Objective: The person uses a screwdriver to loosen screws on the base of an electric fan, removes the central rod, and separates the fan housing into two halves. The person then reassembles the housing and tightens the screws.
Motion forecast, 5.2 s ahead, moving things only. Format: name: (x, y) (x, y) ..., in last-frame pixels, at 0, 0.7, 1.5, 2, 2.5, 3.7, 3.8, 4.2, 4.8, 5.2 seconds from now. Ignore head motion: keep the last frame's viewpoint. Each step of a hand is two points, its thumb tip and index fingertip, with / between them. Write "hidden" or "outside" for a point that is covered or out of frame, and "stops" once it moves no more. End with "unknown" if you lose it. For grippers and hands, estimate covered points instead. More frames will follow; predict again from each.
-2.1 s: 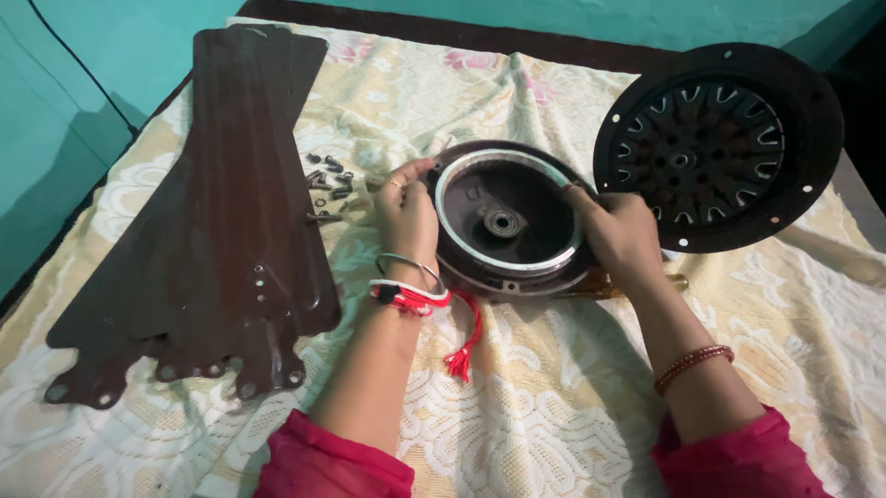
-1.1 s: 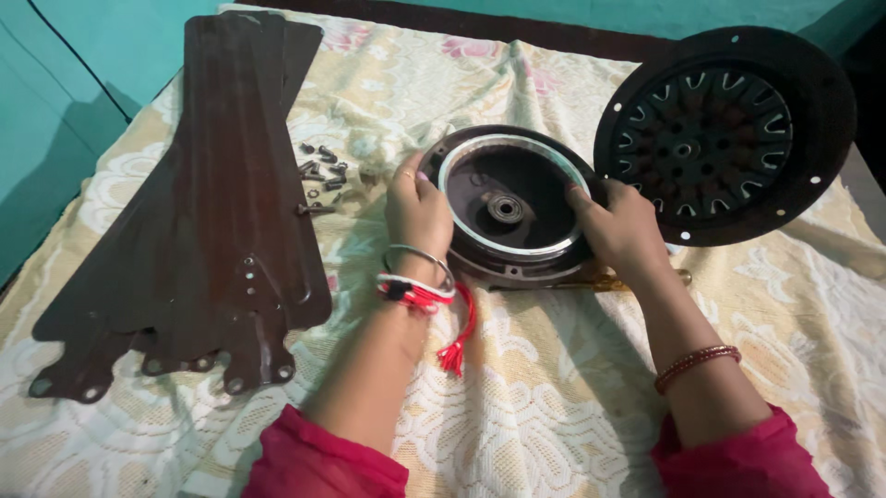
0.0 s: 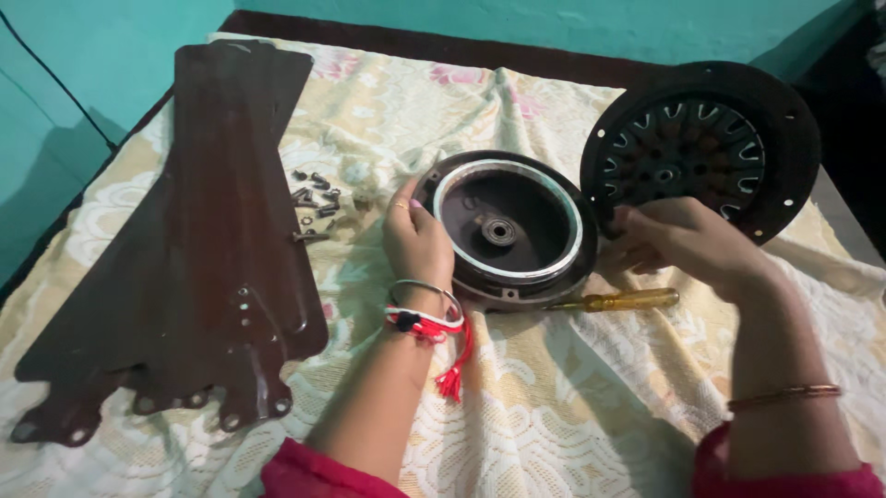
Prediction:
yellow-handled screwdriver: (606, 302) (618, 357) (662, 375) (720, 248) (602, 103) (576, 140) (584, 137) (577, 138) (584, 135) (593, 135)
right hand: (619, 220)/(609, 240) (683, 280)/(680, 252) (652, 396)/(636, 346) (730, 230)/(732, 218) (616, 72)/(627, 58) (545, 150)/(545, 179) (549, 147)/(548, 181) (550, 144)/(549, 181) stops

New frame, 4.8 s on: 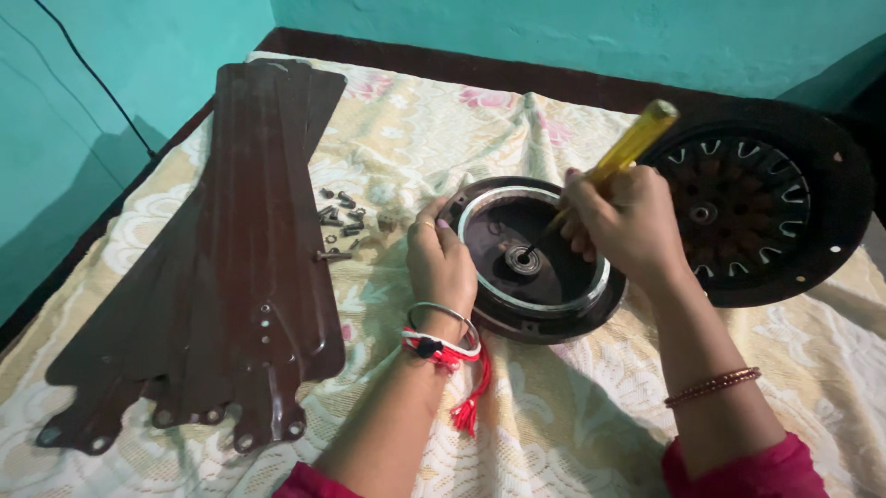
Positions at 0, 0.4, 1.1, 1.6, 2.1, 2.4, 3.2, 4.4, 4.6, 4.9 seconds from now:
yellow-handled screwdriver: (604, 174) (612, 174) (585, 174) (613, 174) (622, 166) (598, 175) (617, 168) (607, 215) (597, 213) (586, 214)
right hand: (572, 175)/(564, 207) (572, 173)/(567, 209) (556, 176)/(556, 210) (573, 170)/(566, 207) (581, 165)/(574, 202) (558, 177)/(559, 211) (580, 177)/(572, 202) (577, 256)/(576, 148) (576, 246)/(638, 73) (561, 250)/(604, 114)

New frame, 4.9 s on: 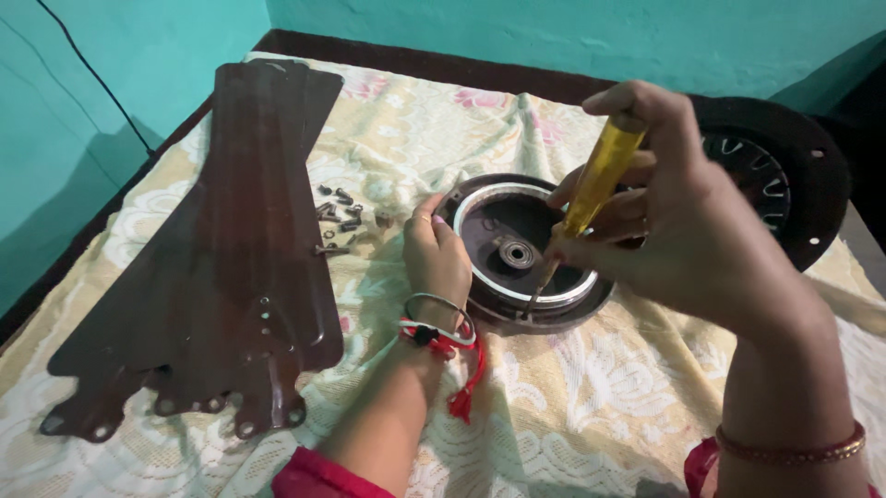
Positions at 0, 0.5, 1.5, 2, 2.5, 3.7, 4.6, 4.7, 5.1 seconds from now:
yellow-handled screwdriver: (584, 205) (606, 198) (682, 135) (672, 142) (742, 93) (500, 90) (489, 92) (489, 101) (512, 112)
right hand: (560, 241)/(601, 106) (580, 235)/(656, 68) (645, 154)/(782, 39) (642, 164)/(751, 47) (683, 128)/(841, 49) (486, 122)/outside (466, 114)/outside (467, 121)/(536, 7) (503, 133)/(581, 51)

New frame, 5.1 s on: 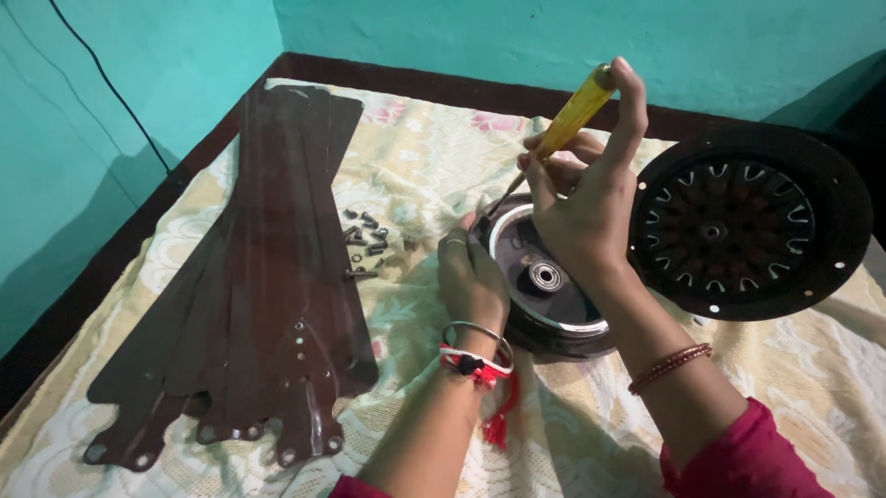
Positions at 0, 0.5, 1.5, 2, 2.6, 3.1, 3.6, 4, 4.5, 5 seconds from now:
round fan housing half with silver ring: (547, 279) (556, 272) (562, 274) (576, 263) (548, 270) (548, 273) (531, 317) (524, 345) stops
fan housing half with long rod: (745, 221) (745, 221) (745, 221) outside (824, 205) hidden (629, 168) (587, 202) (588, 209) (588, 220)
yellow-handled screwdriver: (554, 138) (649, 115) (649, 388) stops
left hand: (469, 237)/(471, 214) (467, 239)/(469, 217) (508, 237)/(492, 204) (585, 272)/(578, 240) (501, 237)/(496, 214) (473, 223)/(474, 213) (448, 202)/(470, 192) (445, 207)/(477, 204) stops
right hand: (541, 157)/(626, 84) (659, 187)/(681, 114) outside/(875, 271) (782, 184)/(757, 192) (791, 193)/(766, 226) (861, 111)/(808, 178) (654, 126)/(655, 171) (596, 177)/(616, 205) (595, 185)/(616, 211) (578, 189)/(591, 218)

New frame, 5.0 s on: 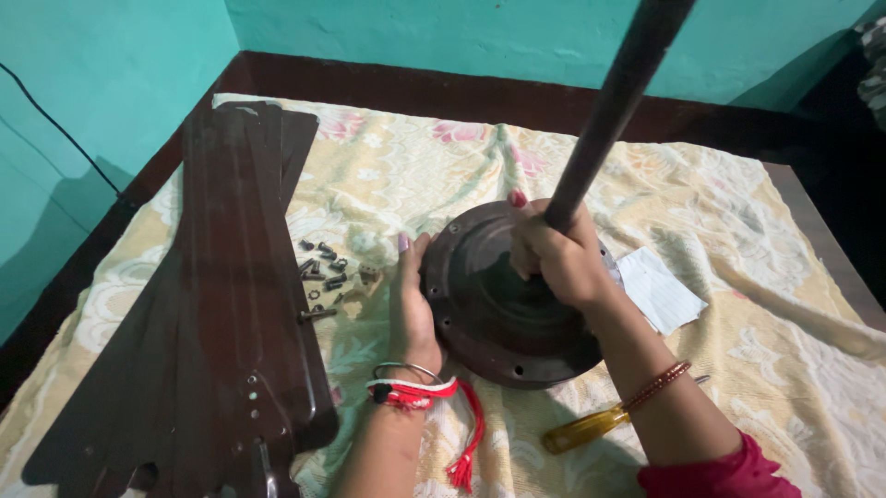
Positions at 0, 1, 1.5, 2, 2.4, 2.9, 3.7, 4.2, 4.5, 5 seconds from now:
left hand: (398, 242)/(431, 233) (385, 248)/(425, 235) (381, 251)/(426, 237) (372, 250)/(403, 231) (367, 249)/(398, 231) (360, 250)/(395, 233) (424, 247)/(436, 233) (452, 258)/(447, 233) (492, 371)/(436, 238) (514, 396)/(435, 248)
right hand: (524, 218)/(539, 249) (529, 208)/(547, 242) (538, 191)/(549, 231) (544, 175)/(559, 217) (555, 149)/(576, 197) (540, 169)/(568, 197) (584, 298)/(610, 242) (525, 399)/(611, 269) (522, 394)/(640, 270) (521, 395)/(619, 275)

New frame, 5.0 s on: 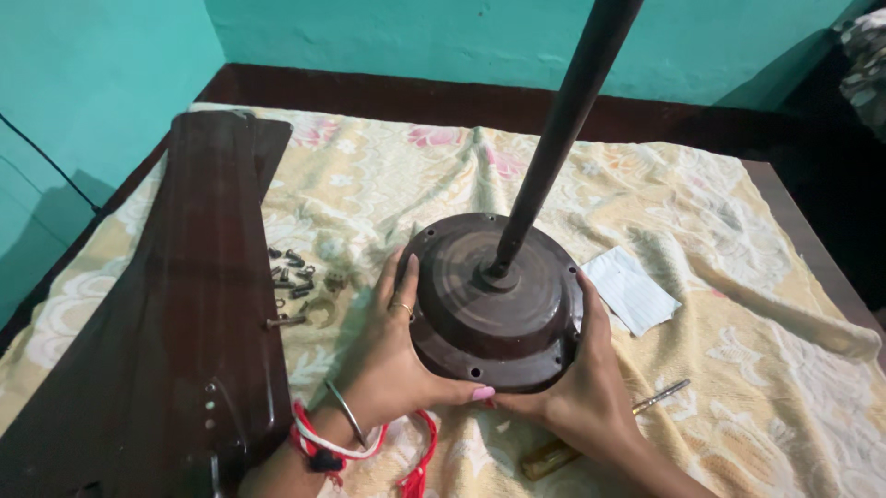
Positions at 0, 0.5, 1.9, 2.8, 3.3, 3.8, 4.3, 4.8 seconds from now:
fan housing half with long rod: (493, 296) (499, 293) (519, 330) (505, 297) (504, 297) (487, 296) (486, 301) (489, 290)
yellow-handled screwdriver: (568, 451) (568, 451) (510, 299) (572, 310) (441, 295) (555, 274) (644, 267) (685, 233)
left hand: (481, 396)/(402, 247) (500, 391)/(405, 260) (534, 334)/(525, 280) (568, 320)/(616, 211) (444, 301)/(413, 211) (612, 253)/(583, 316) (709, 250)/(653, 315) (745, 214)/(687, 278)
right hand: (489, 395)/(587, 271) (496, 392)/(588, 276) (544, 387)/(570, 301) (498, 402)/(574, 285) (500, 397)/(599, 282) (507, 400)/(593, 288) (510, 394)/(525, 337) (519, 398)/(543, 331)

